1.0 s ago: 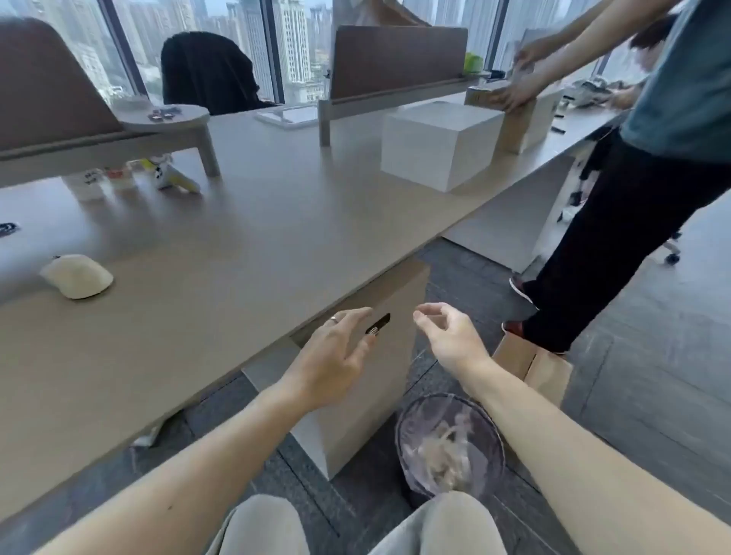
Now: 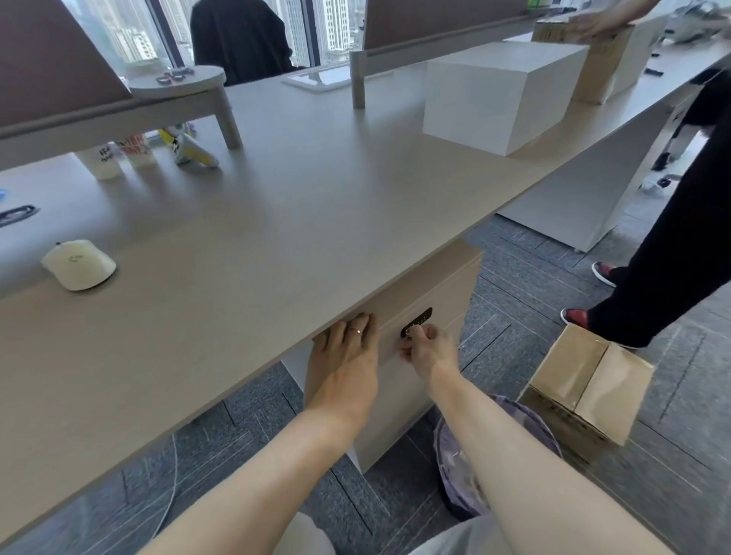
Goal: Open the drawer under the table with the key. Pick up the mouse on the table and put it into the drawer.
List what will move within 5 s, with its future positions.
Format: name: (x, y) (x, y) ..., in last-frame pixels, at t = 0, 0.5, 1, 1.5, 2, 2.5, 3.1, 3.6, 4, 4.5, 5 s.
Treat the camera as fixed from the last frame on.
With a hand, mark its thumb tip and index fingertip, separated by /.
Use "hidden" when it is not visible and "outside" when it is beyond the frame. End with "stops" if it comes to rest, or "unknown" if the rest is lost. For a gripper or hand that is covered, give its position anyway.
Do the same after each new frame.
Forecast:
light wooden drawer: (411, 332) (436, 346) (476, 402) (497, 416) (501, 425) (481, 415) stops
small metal key: (408, 333) (449, 367) (544, 445) (574, 470) stops
white computer mouse: (80, 264) (80, 264) (80, 264) (80, 264) (80, 264) (80, 264) (80, 264) (49, 264) (53, 265) (123, 245) (482, 298)
left hand: (358, 360)/(372, 307) (364, 367)/(371, 309) (370, 381)/(372, 315) (372, 382)/(374, 320) (380, 386)/(395, 338) (152, 323)/(151, 272) outside outside outside outside (367, 378)/(383, 335)
right hand: (412, 332)/(407, 341) (451, 365)/(441, 376) (555, 451)/(540, 462) (591, 483)/(575, 496) (629, 462)/(606, 472) (318, 242)/(326, 254) outside/(7, 262) (24, 279)/(22, 242) (37, 274)/(36, 249) (124, 261)/(121, 237) (462, 312)/(495, 252)

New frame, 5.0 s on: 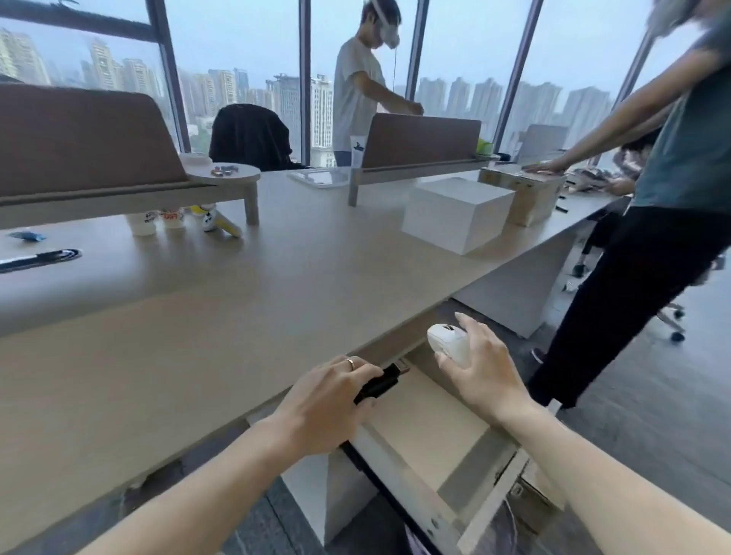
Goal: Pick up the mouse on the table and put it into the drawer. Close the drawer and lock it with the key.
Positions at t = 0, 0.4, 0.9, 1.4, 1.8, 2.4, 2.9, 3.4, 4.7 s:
light wooden drawer: (440, 441) (440, 441) (440, 441) (440, 441) (440, 441) (440, 441) (454, 447) (441, 432) (390, 387)
small metal key: (518, 495) (518, 495) hidden hidden hidden hidden hidden hidden (399, 381)
white computer mouse: (450, 343) (458, 390) (429, 392) (428, 401) (428, 402) (438, 408) (438, 408) (438, 408) hidden
left hand: (375, 392)/(386, 364) (412, 444)/(379, 362) (412, 449)/(381, 356) (414, 450)/(381, 355) (414, 449)/(382, 355) (414, 449)/(381, 356) (418, 443)/(369, 364) (422, 434)/(367, 364) (375, 406)/(366, 372)
right hand: (437, 353)/(458, 316) (449, 402)/(460, 366) (428, 411)/(435, 377) (427, 423)/(432, 393) (427, 425)/(431, 396) (442, 384)/(459, 364) (520, 450)/(528, 444) (492, 430)/(493, 424) (403, 371)/(399, 361)

